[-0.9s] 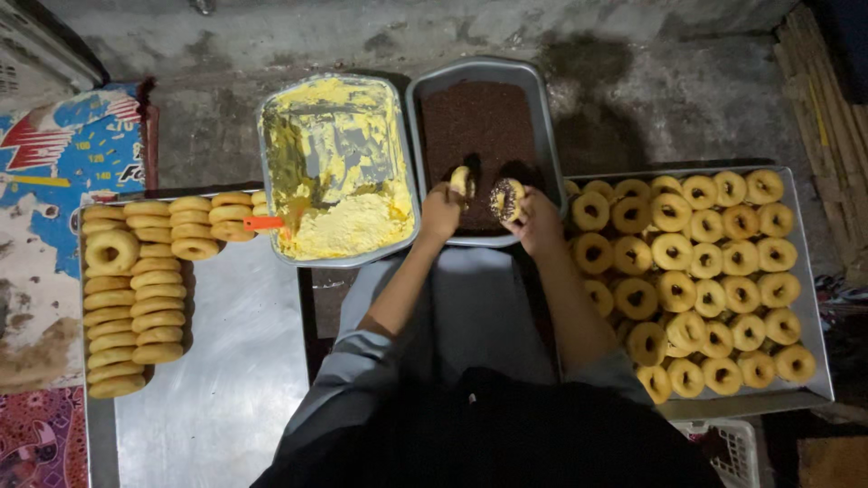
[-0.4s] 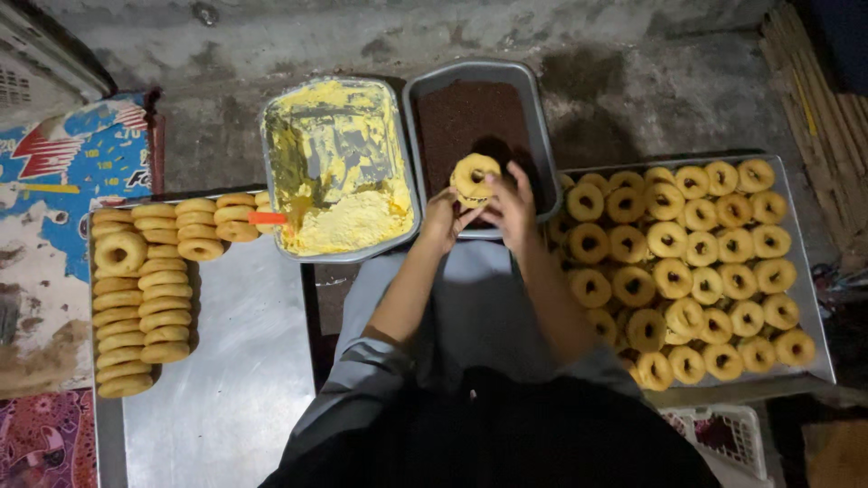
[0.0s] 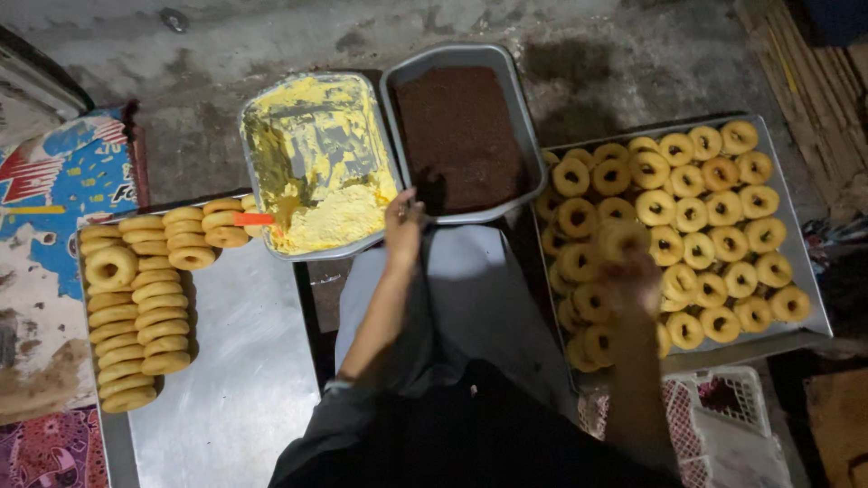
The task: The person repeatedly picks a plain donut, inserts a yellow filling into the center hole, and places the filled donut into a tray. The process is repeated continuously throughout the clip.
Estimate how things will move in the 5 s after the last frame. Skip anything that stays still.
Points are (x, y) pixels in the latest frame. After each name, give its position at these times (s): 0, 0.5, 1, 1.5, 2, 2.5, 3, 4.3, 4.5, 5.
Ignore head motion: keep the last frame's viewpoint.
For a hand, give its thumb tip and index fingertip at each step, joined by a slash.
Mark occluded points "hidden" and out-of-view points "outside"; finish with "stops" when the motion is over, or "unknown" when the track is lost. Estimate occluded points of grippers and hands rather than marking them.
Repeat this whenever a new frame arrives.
ring donut with chocolate sprinkles: (624, 240) (641, 347) (637, 354) (633, 362) stops
golden ring donut: (165, 362) (165, 362) (160, 348) (362, 301) (337, 240) (331, 240) (335, 241) (350, 249) (403, 215) (487, 189)
golden ring donut: (164, 344) (164, 344) (164, 344) (330, 324) (316, 302) (321, 294) (320, 294) (342, 267) (396, 241) (446, 189)
left hand: (418, 205)/(412, 192) (260, 331)/(251, 322) (156, 345)/(123, 380) (342, 318)/(316, 320) (292, 295)/(312, 284) (300, 294)/(315, 275) (299, 292)/(316, 276) (324, 267)/(340, 250) (378, 240)/(393, 229) (444, 192)/(441, 191)
right hand: (637, 253)/(629, 241) (644, 347)/(644, 340) (659, 323)/(692, 325) (375, 307)/(372, 287) (347, 264)/(331, 250) (340, 262)/(326, 252) (336, 260)/(325, 247) (369, 266)/(354, 251) (419, 229)/(416, 211) (510, 183)/(502, 180)

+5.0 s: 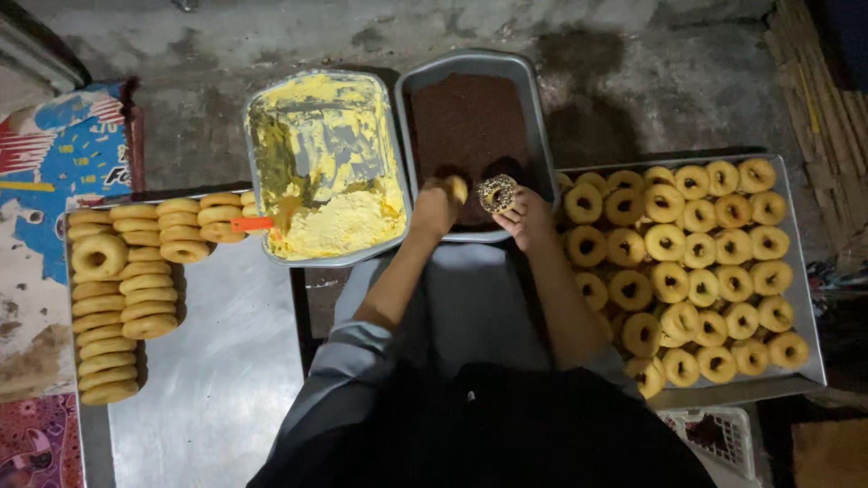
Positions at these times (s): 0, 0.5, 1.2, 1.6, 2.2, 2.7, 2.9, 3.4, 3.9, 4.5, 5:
golden ring donut: (498, 194) (470, 172) (721, 368) (680, 359) (675, 374) stops
golden ring donut: (456, 190) (463, 188) (709, 373) (643, 380) stops
golden ring donut: (149, 325) (149, 325) (149, 325) (149, 325) (290, 303) (340, 294) (358, 223) (364, 222) (369, 220) (323, 256) (339, 275)
golden ring donut: (148, 310) (148, 310) (148, 310) (148, 310) (276, 320) (341, 310) (336, 294) (335, 283) (335, 280) (333, 287) (339, 281)
left hand: (453, 192)/(450, 191) (450, 185)/(464, 179) (294, 261)/(262, 251) (174, 323)/(132, 355) (286, 314)/(260, 320) (315, 299)/(335, 288) (307, 289)/(332, 277) (309, 286)/(328, 267) (309, 288)/(326, 266) (310, 289)/(325, 269) (324, 282)/(338, 265)
right hand: (521, 189)/(513, 185) (488, 179)/(502, 161) (727, 362)/(724, 349) (694, 345)/(692, 356) (431, 293)/(428, 275) (351, 311)/(343, 293) (358, 240)/(347, 232) (362, 240)/(351, 231) (364, 235)/(355, 227) (340, 275)/(329, 263) (359, 287)/(342, 277)

